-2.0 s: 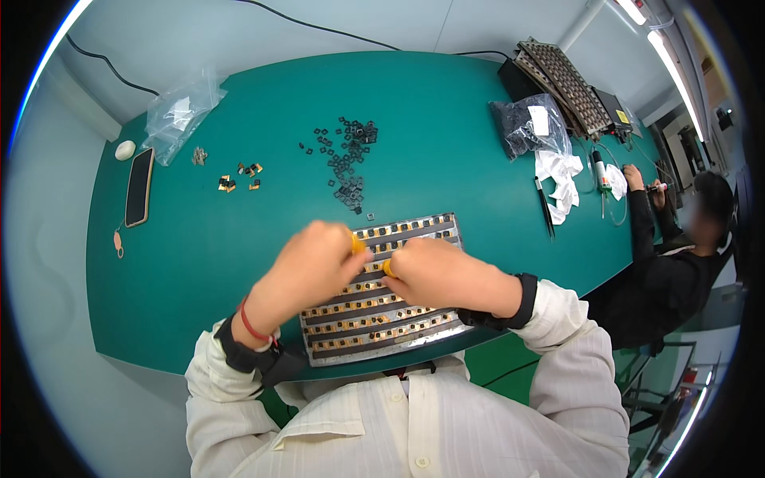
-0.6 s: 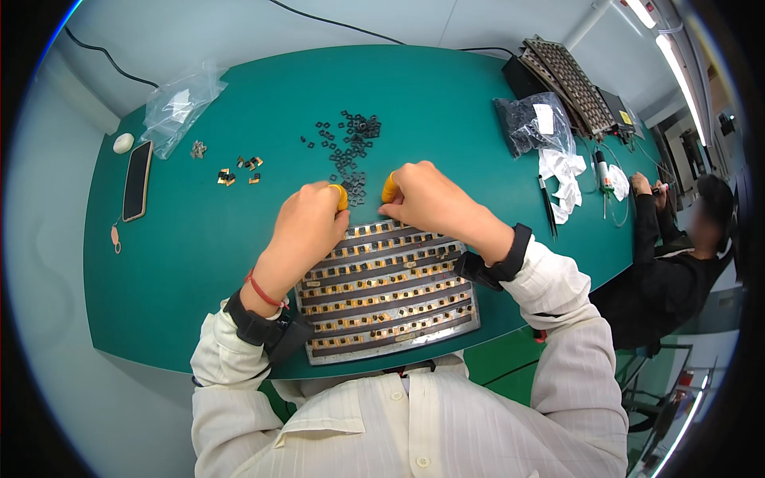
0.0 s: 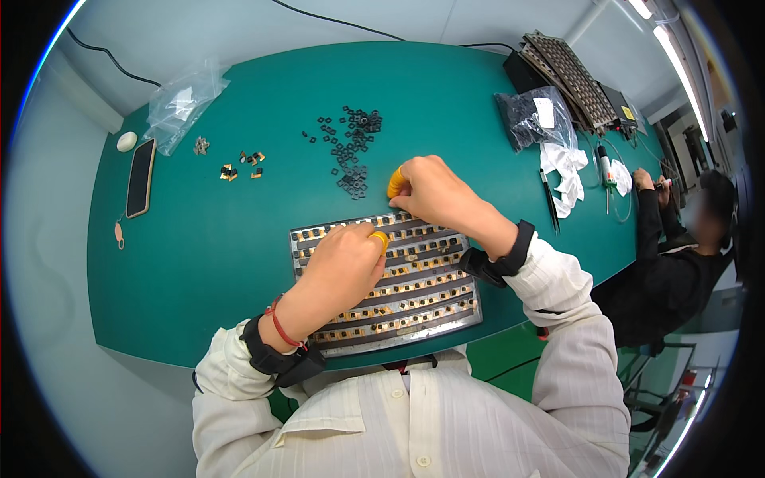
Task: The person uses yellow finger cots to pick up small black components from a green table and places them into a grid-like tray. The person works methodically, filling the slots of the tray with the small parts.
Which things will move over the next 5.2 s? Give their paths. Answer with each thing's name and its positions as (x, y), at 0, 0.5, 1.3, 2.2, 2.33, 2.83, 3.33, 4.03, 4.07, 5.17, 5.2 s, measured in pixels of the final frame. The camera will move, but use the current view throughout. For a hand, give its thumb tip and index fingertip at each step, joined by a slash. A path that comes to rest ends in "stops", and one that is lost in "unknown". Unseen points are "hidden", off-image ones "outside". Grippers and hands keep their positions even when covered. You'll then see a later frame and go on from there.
small black square component: (391, 201) (462, 262) (454, 265) hidden hidden hidden hidden hidden hidden hidden hidden
small black square component: hidden hidden hidden (343, 205) (343, 204) (329, 222) (307, 286) (309, 307) (310, 308) hidden hidden
small black square component: hidden hidden hidden (370, 203) (377, 206) (373, 203) (430, 224) (443, 260) (444, 260) hidden hidden
left hand: (381, 258)/(375, 253) (384, 284)/(359, 291) (349, 205)/(335, 194) (330, 209)/(322, 200) (340, 209)/(331, 201) (327, 225)/(318, 221) (305, 292)/(297, 284) (317, 311)/(289, 324) (317, 311)/(288, 322) (330, 196)/(320, 193) (327, 195)/(318, 191)
right hand: (397, 204)/(398, 192) (469, 268)/(472, 257) (465, 269)/(474, 261) (376, 202)/(377, 192) (384, 202)/(384, 192) (379, 204)/(380, 196) (439, 227)/(440, 218) (450, 265)/(459, 261) (449, 266)/(459, 263) (369, 186)/(371, 177) (366, 184)/(369, 176)

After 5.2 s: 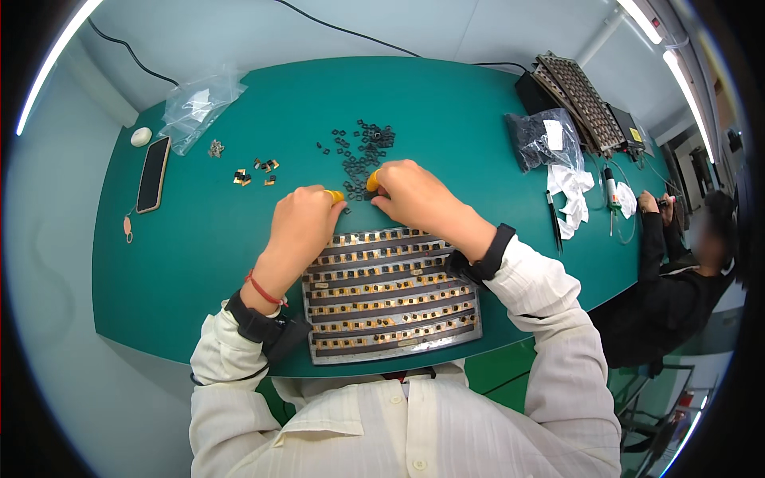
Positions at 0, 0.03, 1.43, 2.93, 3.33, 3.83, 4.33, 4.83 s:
small black square component: (348, 210) (348, 210) (316, 289) hidden hidden hidden hidden hidden
small black square component: hidden hidden hidden (379, 195) (379, 195) (387, 206) (382, 205) (430, 257)
left hand: (340, 207)/(330, 203) (337, 206)/(328, 202) (313, 294)/(308, 285) (358, 214)/(344, 205) (351, 212)/(338, 209) (345, 217)/(341, 205) (339, 220)/(330, 213) (332, 297)/(322, 291)
right hand: (378, 200)/(381, 191) (376, 198)/(379, 190) (396, 214)/(396, 206) (439, 292)/(456, 288) (397, 202)/(400, 190) (399, 205)/(398, 194) (389, 207)/(391, 199) (437, 261)/(441, 253)

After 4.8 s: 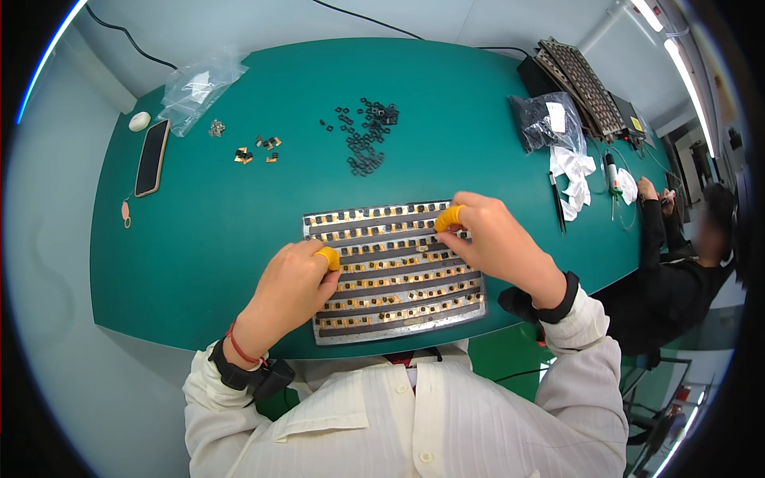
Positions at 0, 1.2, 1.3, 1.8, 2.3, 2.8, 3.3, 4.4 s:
small black square component: hidden hidden hidden hidden (379, 182) (373, 184) (428, 232) hidden
left hand: (336, 275)/(326, 269) (330, 195)/(322, 180) (343, 183)/(334, 169) (341, 185)/(333, 183) (343, 189)/(339, 177) (339, 209)/(331, 203) (347, 275)/(338, 268) (344, 181)/(341, 163)
right hand: (444, 237)/(447, 230) (425, 284)/(452, 288) (425, 280)/(454, 283) (387, 177)/(388, 168) (388, 180)/(387, 170) (378, 183)/(379, 173) (436, 234)/(437, 224) (422, 280)/(444, 282)

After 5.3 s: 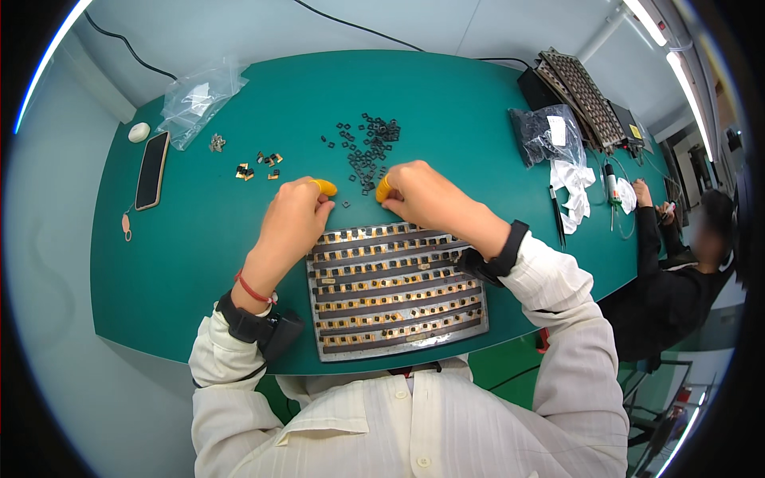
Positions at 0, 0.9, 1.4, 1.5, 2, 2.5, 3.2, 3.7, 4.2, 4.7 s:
small black square component: (345, 204) (361, 267) (367, 292) hidden hidden hidden hidden hidden hidden hidden
small black square component: hidden hidden hidden hidden hidden hidden (390, 205) (388, 205) (402, 223) (406, 279)
left hand: (328, 203)/(327, 190) (360, 271)/(352, 261) (369, 302)/(346, 303) (372, 313)/(344, 313) (368, 294)/(336, 290) (370, 197)/(353, 193) (341, 211)/(336, 203) (352, 209)/(346, 204) (377, 285)/(366, 279) (379, 311)/(358, 307)
right hand: (388, 203)/(387, 194) (388, 206)/(390, 197) (426, 281)/(435, 273) (422, 283)/(430, 276) (417, 300)/(441, 301) (427, 220)/(433, 211) (398, 204)/(398, 195) (394, 205)/(392, 197) (409, 224)/(413, 215) (413, 282)/(418, 274)

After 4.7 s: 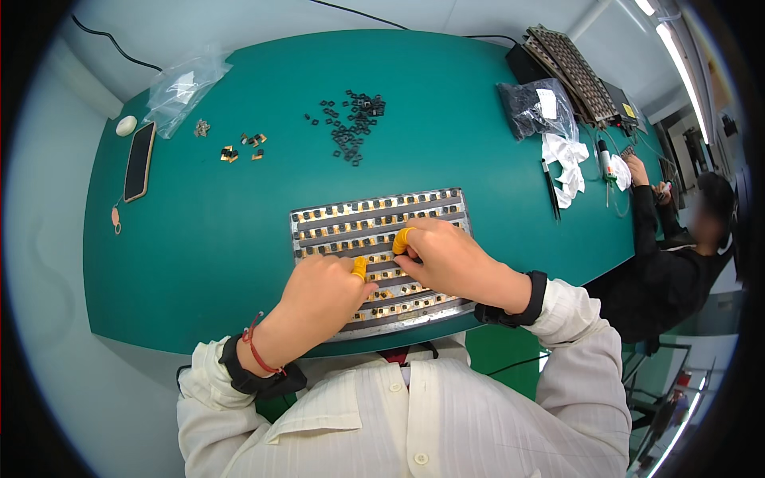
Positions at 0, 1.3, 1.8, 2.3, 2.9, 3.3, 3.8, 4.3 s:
pile of small black components: (354, 123) (354, 123) (354, 123) (354, 123) (354, 123) (354, 123) (354, 123) (364, 135)
left hand: (368, 290)/(347, 287) (328, 180)/(316, 175) (342, 179)/(332, 173) (370, 262)/(361, 256) (376, 287)/(353, 292) (325, 201)/(309, 195) (299, 116)/(294, 117) (339, 164)/(344, 164)
right hand: (402, 259)/(407, 250) (365, 166)/(365, 154) (375, 180)/(375, 174) (388, 197)/(391, 186) (388, 263)/(397, 255) (400, 298)/(403, 299) (390, 299)/(390, 297) (430, 189)/(440, 190)

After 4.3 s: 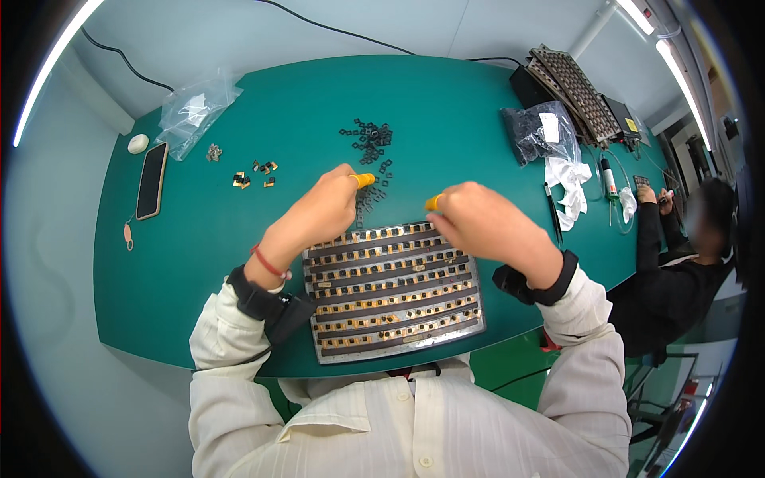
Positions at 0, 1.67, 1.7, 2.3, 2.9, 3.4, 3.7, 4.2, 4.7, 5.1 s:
left hand: (348, 192)/(352, 192) (342, 212)/(336, 207) (343, 212)/(335, 208) (345, 284)/(337, 273) (314, 317)/(301, 316) (325, 331)/(294, 341) (324, 271)/(307, 263) (345, 220)/(333, 212) (321, 216)/(317, 202) (337, 217)/(327, 214)
right hand: (435, 218)/(445, 218) (392, 211)/(392, 204) (389, 212)/(391, 204) (420, 221)/(423, 212) (490, 278)/(493, 268) (464, 291)/(470, 285) (457, 303)/(483, 310) (432, 233)/(433, 224) (373, 217)/(370, 213) (372, 211)/(374, 203)

